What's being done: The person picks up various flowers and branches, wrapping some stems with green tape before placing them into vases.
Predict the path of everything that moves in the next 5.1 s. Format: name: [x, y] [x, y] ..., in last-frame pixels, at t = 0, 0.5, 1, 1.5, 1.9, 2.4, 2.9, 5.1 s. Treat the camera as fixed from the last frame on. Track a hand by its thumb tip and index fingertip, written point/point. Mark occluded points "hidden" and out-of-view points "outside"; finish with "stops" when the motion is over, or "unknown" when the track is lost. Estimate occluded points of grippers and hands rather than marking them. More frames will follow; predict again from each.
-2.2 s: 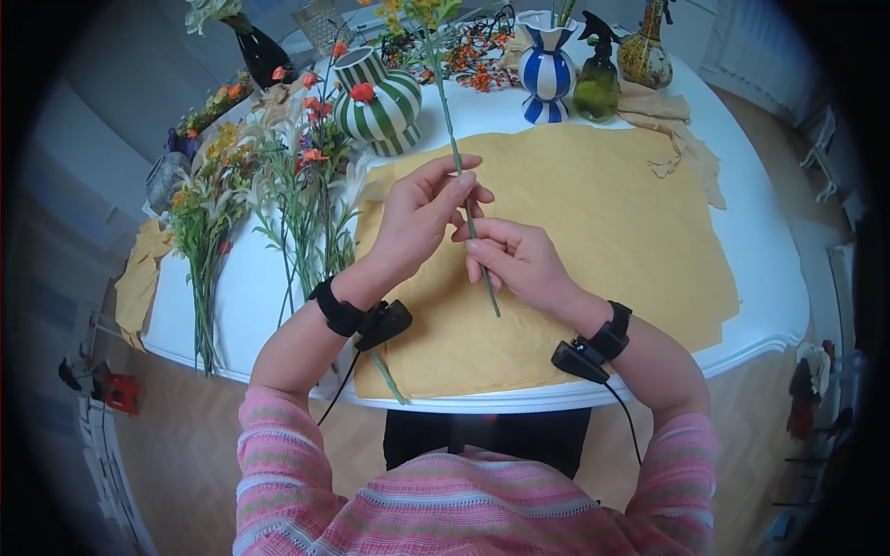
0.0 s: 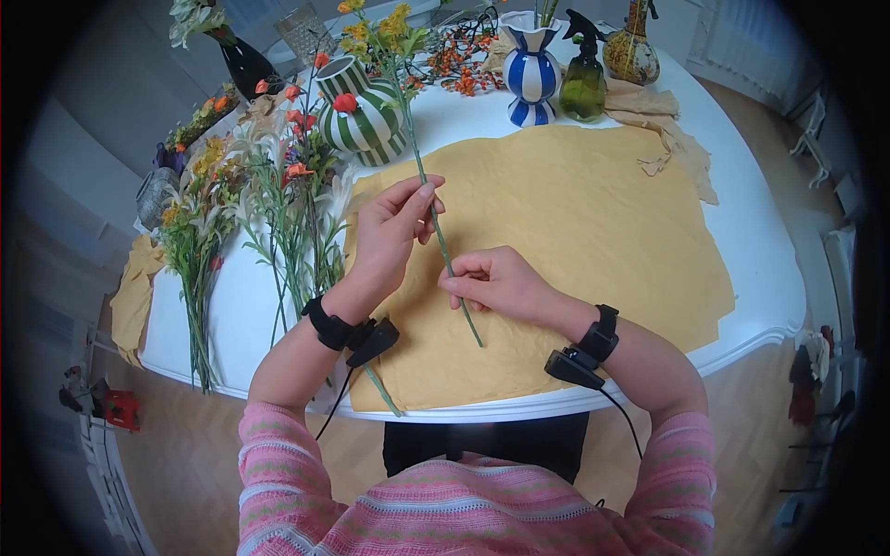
yellow flower stem: [414, 146] [414, 146] [415, 146] [419, 147] [430, 146] [440, 136] [455, 43] outside
left hand: [429, 188]/[442, 183] [428, 190]/[442, 185] [429, 191]/[442, 187] [434, 191]/[445, 191] [444, 192]/[454, 193] [447, 186]/[455, 186] [475, 96]/[478, 97] [517, 2]/[503, 4]

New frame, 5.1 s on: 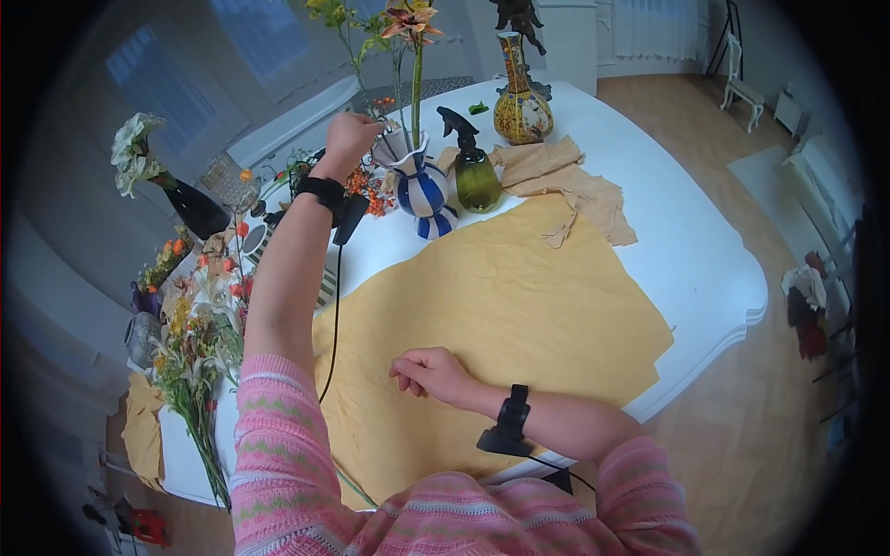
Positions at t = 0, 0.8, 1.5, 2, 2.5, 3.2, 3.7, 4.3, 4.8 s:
yellow flower stem: [362, 86] [368, 94] [388, 92] [380, 91] stops
brown branch with red-orange blossoms: [266, 347] [266, 347] [266, 347] [266, 347] [266, 347] [266, 347] [276, 360] [275, 338] [283, 297]
left hand: [384, 127]/[374, 132] [385, 125]/[383, 131] [401, 142]/[394, 144] [386, 145]/[381, 142] [355, 413]/[353, 399] [298, 458]/[283, 441] [298, 462]/[284, 442] [300, 462]/[285, 442] [303, 456]/[292, 440]
right hand: [398, 363]/[395, 378] [398, 365]/[397, 380] [397, 367]/[396, 380] [396, 367]/[396, 381] [393, 366]/[393, 380] [335, 406]/[339, 415] [279, 421]/[288, 423] [281, 407]/[286, 406] [278, 382]/[287, 394]

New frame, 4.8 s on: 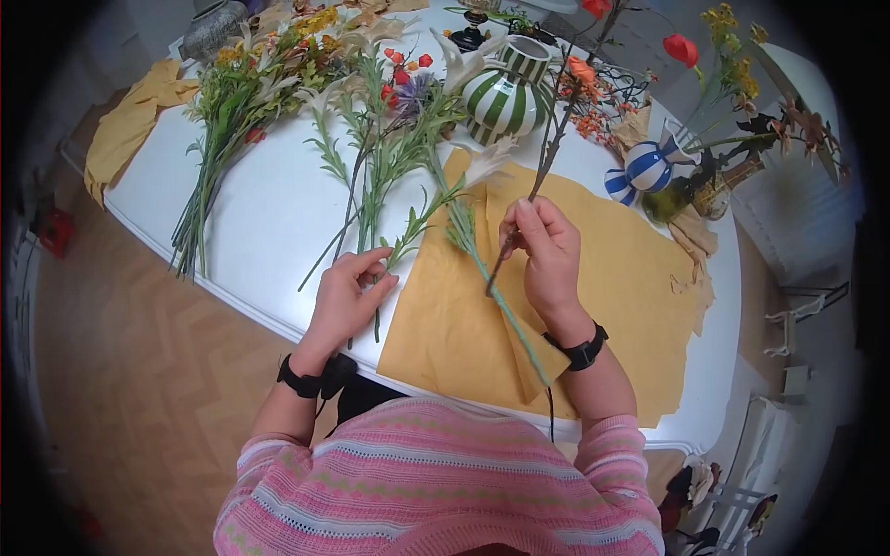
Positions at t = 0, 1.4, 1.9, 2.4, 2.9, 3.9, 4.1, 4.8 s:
brown branch with red-orange blossoms: [556, 132] [588, 126] [644, 160] [655, 178] [666, 107] [696, 78] [691, 86] [685, 81]
left hand: [391, 283]/[388, 254] [533, 303]/[549, 267] [510, 301]/[509, 287] [612, 243]/[616, 221] [699, 159]/[694, 158] [700, 116]/[692, 117] [688, 130]/[678, 124] [679, 126]/[667, 116]
right hand: [520, 204]/[504, 221] [594, 241]/[560, 251] [649, 237]/[615, 237] [665, 240]/[632, 250] [700, 234]/[679, 220] [719, 294]/[716, 274] [716, 289]/[712, 269] [706, 279]/[702, 262]

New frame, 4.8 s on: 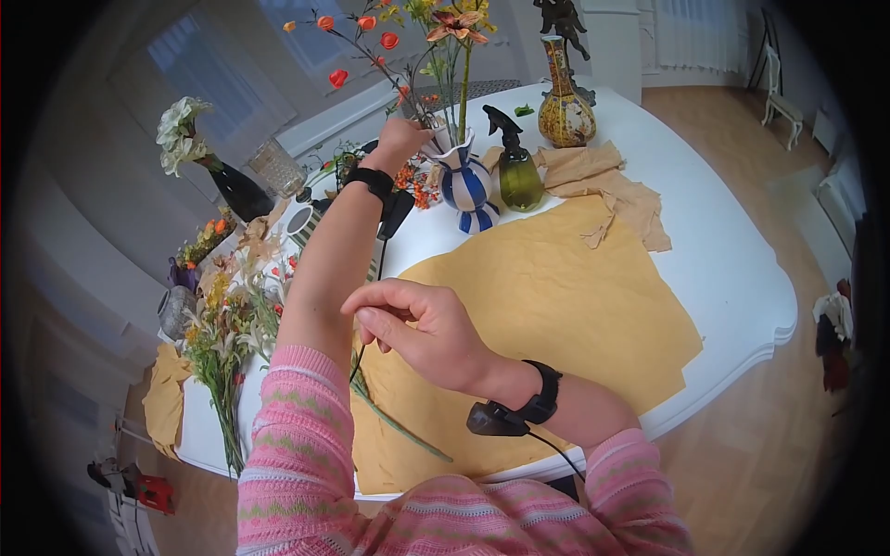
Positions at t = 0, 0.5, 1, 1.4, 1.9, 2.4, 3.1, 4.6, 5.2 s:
brown branch with red-orange blossoms: [283, 365] [283, 365] [283, 365] [283, 365] [283, 365] [275, 371] [217, 379] [222, 366] [254, 323]
left hand: [433, 134]/[423, 138] [434, 132]/[428, 140] [433, 138]/[424, 133] [390, 229]/[378, 206] [297, 389]/[289, 373] [281, 394]/[283, 390] [223, 399]/[225, 390] [239, 397]/[238, 385] [279, 380]/[283, 357]
right hand: [365, 317]/[348, 310] [362, 324]/[345, 318] [360, 331]/[342, 327] [349, 362]/[333, 357] [344, 382]/[336, 381] [333, 414]/[331, 412] [298, 394]/[292, 381] [283, 418]/[283, 406] [312, 420]/[325, 429]

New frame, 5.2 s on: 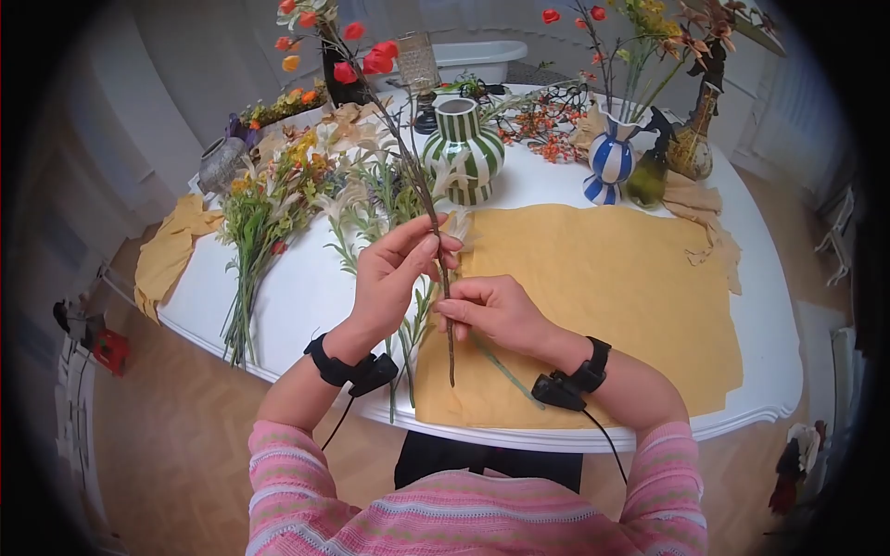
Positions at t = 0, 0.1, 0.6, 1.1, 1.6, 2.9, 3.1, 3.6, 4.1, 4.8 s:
brown branch with red-orange blossoms: [414, 167] [437, 167] [535, 145] [577, 72] [599, 10] [634, 67] [633, 68] [641, 69] [641, 70] [635, 62]
left hand: [431, 241]/[441, 218] [452, 239]/[465, 220] [552, 233]/[556, 230] [603, 103]/[602, 110] [618, 16]/[618, 24] [639, 95]/[633, 94] [638, 96]/[633, 95] [648, 96]/[636, 95] [646, 101]/[635, 99] [641, 103]/[634, 101]
right hand: [442, 305]/[449, 323] [461, 308]/[463, 326] [558, 299]/[540, 319] [576, 271]/[560, 294] [569, 281]/[557, 302] [567, 291]/[558, 304] stops

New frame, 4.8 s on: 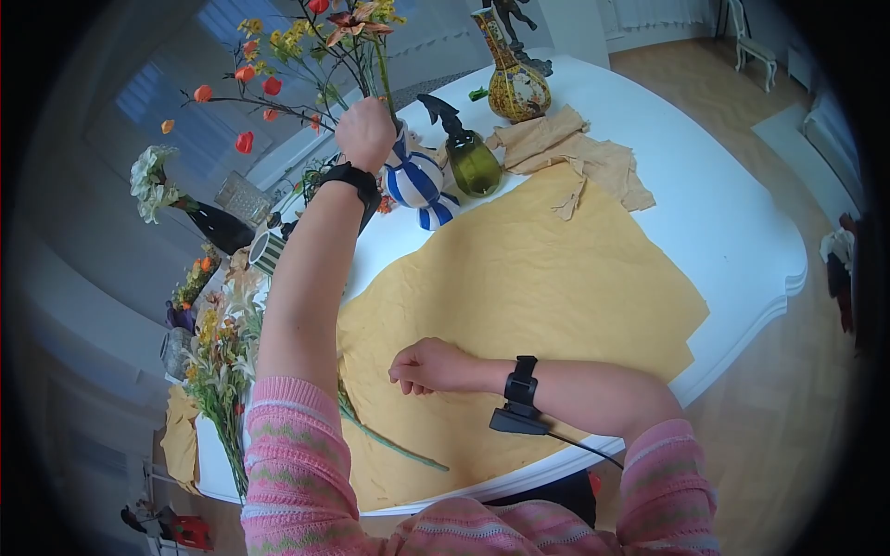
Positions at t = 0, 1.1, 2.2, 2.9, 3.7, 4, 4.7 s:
white lily stem: hidden hidden [290, 399] [290, 399] [292, 403] [288, 379] [272, 320]
white lily sprays with leafy stems: [315, 423] [315, 423] [315, 423] [308, 417] [307, 420] [298, 421] [288, 422]
left hand: [378, 117]/[375, 120] [396, 200]/[394, 183] [305, 454]/[298, 448] [293, 450]/[303, 443] [304, 454]/[301, 448] [296, 458]/[296, 456] [288, 462]/[289, 462]
right hand: [395, 374]/[400, 385] [395, 376]/[401, 387] [389, 369]/[391, 378] [367, 410]/[372, 408] [305, 458]/[315, 462] [293, 425]/[301, 434] [268, 376]/[276, 379]

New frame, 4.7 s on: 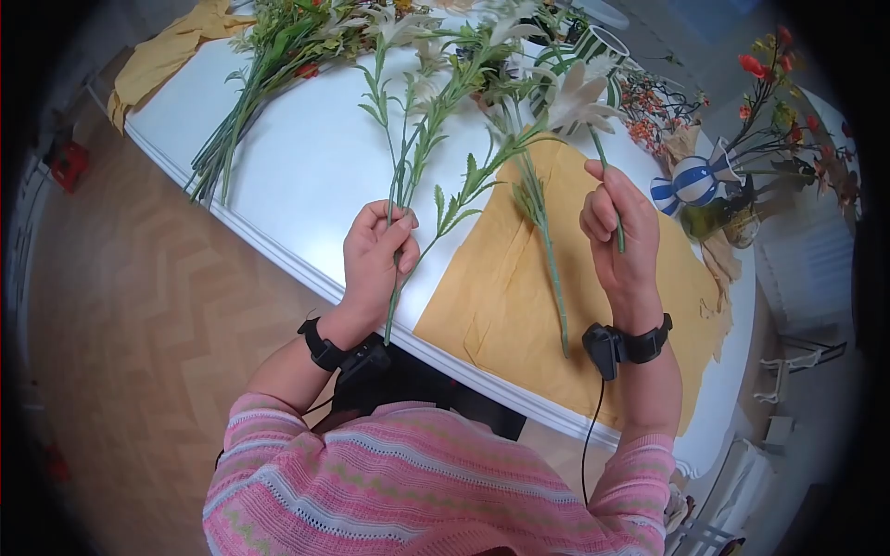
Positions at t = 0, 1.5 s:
white lily stem: [577, 97] [619, 94]
white lily sprays with leafy stems: [414, 160] [439, 162]
left hand: [407, 219]/[404, 218] [455, 245]/[426, 221]
right hand: [615, 172]/[585, 166] [689, 272]/[652, 263]

